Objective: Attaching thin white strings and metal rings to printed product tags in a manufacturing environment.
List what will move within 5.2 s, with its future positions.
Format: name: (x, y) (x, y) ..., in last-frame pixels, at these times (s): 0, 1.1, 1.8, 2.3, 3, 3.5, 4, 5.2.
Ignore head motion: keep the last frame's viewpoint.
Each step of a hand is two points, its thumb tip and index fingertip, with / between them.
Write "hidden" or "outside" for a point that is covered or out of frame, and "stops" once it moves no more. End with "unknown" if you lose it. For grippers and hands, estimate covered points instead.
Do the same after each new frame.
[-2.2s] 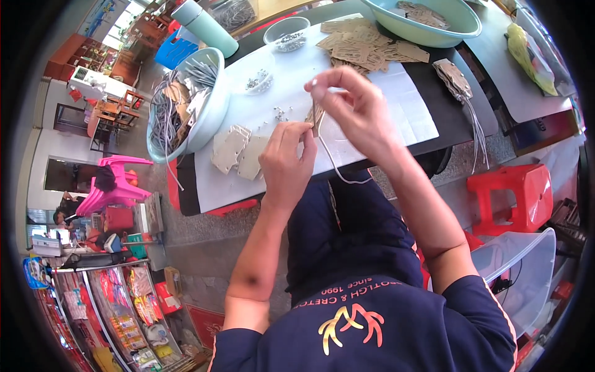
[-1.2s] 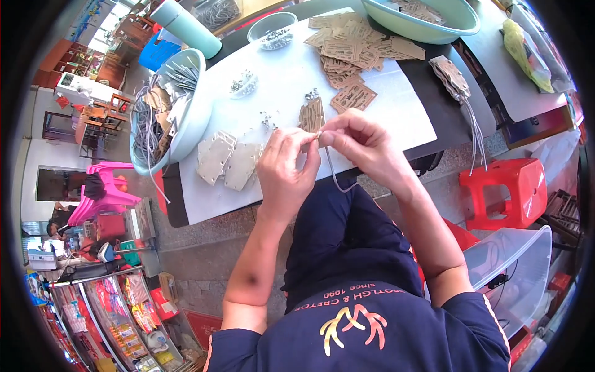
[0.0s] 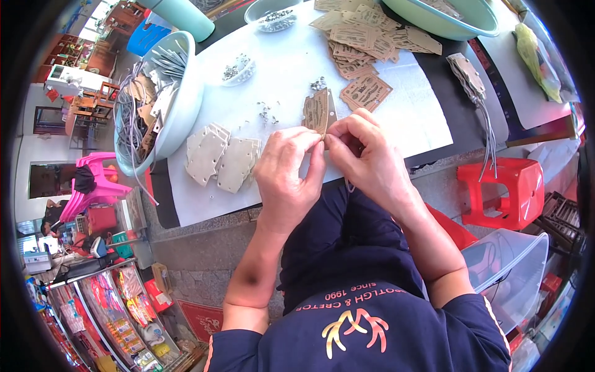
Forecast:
left hand: (317, 145)/(315, 138) (322, 148)/(320, 141) (318, 142)/(316, 137) (318, 142)/(317, 138) (318, 143)/(318, 137) (305, 148)/(310, 139) (299, 151)/(304, 141) (313, 162)/(313, 148)
right hand: (332, 142)/(336, 140) (339, 141)/(340, 139) (334, 141)/(336, 139) (335, 139)/(338, 139) (331, 135)/(333, 134) (324, 145)/(326, 139) (324, 150)/(327, 142) (325, 159)/(332, 149)

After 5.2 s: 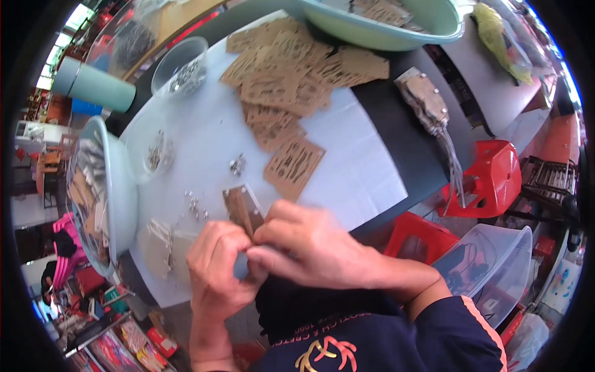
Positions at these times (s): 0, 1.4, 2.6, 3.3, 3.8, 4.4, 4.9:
brown printed product tag: (243, 210) (236, 218) (229, 211) (233, 203) stops
thin white string: hidden (281, 258) (254, 260) (243, 250) (244, 251) (246, 251) (253, 252)
left hand: (253, 251)/(246, 246) (214, 238)/(215, 235) (222, 230)/(215, 232) (224, 228)/(218, 218) (221, 224)/(217, 218) (225, 223)/(219, 219) (234, 230)/(230, 235)
right hand: (261, 254)/(266, 241) (257, 222)/(242, 226) (246, 234)/(240, 224) (238, 231)/(238, 218) (237, 227)/(245, 217) (238, 230)/(245, 217) (238, 222)/(247, 213)

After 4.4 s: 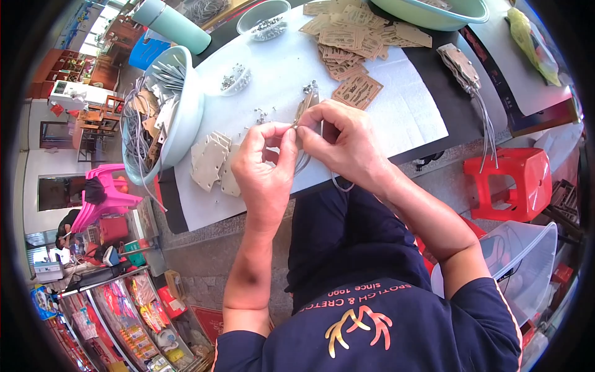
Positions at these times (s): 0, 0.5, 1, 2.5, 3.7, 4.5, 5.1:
brown printed product tag: (305, 112) (305, 111) (306, 112) (312, 138) (322, 126) (326, 121) (322, 121)
thin white string: (303, 161) (310, 161) (304, 161) (270, 164) (374, 171) (363, 190) (417, 137)
left hand: (289, 133)/(285, 127) (298, 137)/(296, 133) (290, 136)/(293, 126) (175, 188)/(182, 173) (328, 156)/(341, 124) (332, 158)/(342, 144) (328, 158)/(336, 147)
right hand: (302, 137)/(309, 129) (303, 132)/(310, 129) (304, 137)/(307, 132) (327, 129)/(307, 125) (373, 169)/(374, 177) (378, 235)/(374, 225) (480, 136)/(473, 142)

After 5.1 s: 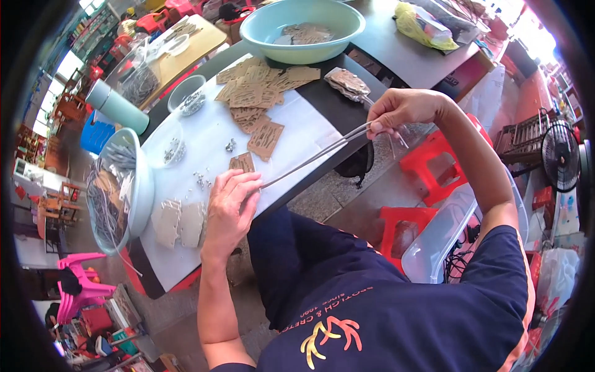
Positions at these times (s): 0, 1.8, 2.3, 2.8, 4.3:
thin white string: (321, 154) (309, 129) (309, 148) (283, 170) (330, 152)
right hand: (371, 129)/(370, 137) (350, 61)/(341, 49) (344, 79)/(330, 74) (297, 148)/(293, 133) (397, 128)/(398, 133)

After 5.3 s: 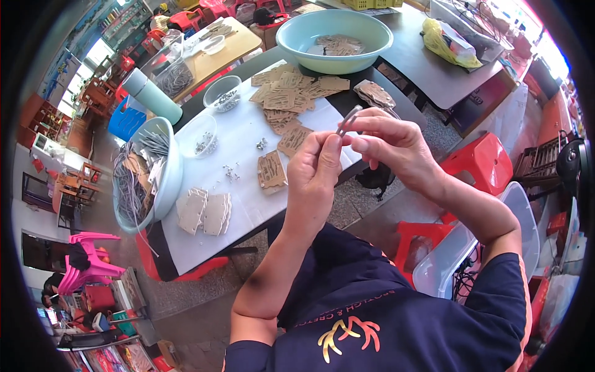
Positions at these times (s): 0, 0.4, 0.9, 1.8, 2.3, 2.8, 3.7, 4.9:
brown printed product tag: (271, 172) (271, 172) (271, 172) (270, 163) (277, 188) (287, 220) (314, 228) (299, 199)
thin white string: (344, 126) (341, 125) (337, 129) (340, 187) (352, 129) (366, 129) (378, 131) (373, 115)
left hand: (336, 138)/(348, 138) (332, 139)/(346, 139) (327, 143)/(342, 144) (285, 184)/(291, 167) (280, 176)/(276, 166) (288, 211)/(285, 200) (319, 218)/(324, 207) (300, 174)/(307, 183)
right hand: (357, 140)/(344, 126) (347, 125)/(335, 124) (344, 128)/(335, 127) (456, 193)/(437, 183) (469, 76)/(452, 74) (430, 66)/(418, 60) (445, 49)/(437, 42) (446, 60)/(435, 54)

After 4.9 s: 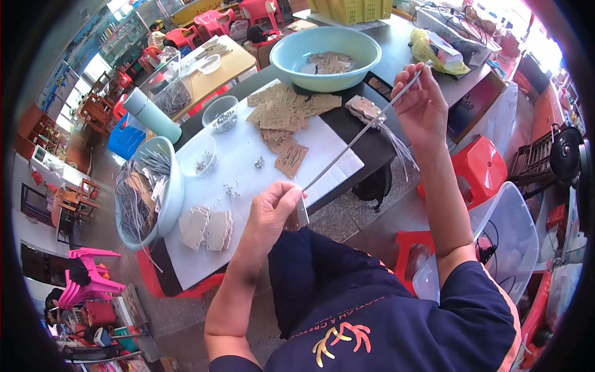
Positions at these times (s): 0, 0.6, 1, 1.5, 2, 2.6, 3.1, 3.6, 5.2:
brown printed product tag: (297, 215) (307, 218) (304, 215) (300, 214) (291, 215) (296, 230) (298, 250) (296, 247) (293, 245)
thin white string: (363, 131) (368, 142) (362, 143) (362, 141) (355, 140) (356, 152) (341, 187) (339, 186) (350, 182)
left hand: (297, 191)/(304, 199) (303, 205)/(307, 198) (299, 203)/(302, 197) (297, 194)/(301, 199) (288, 189)/(296, 197) (296, 211)/(293, 217) (305, 238)/(299, 238) (302, 238)/(297, 237) (297, 239)/(293, 234)
right hand: (430, 72)/(420, 67) (430, 74)/(419, 68) (434, 77)/(425, 72) (433, 78)/(424, 74) (420, 80)/(409, 75) (432, 76)/(415, 75) (433, 73)/(418, 81) (375, 113)/(381, 107) (382, 119)/(383, 109)

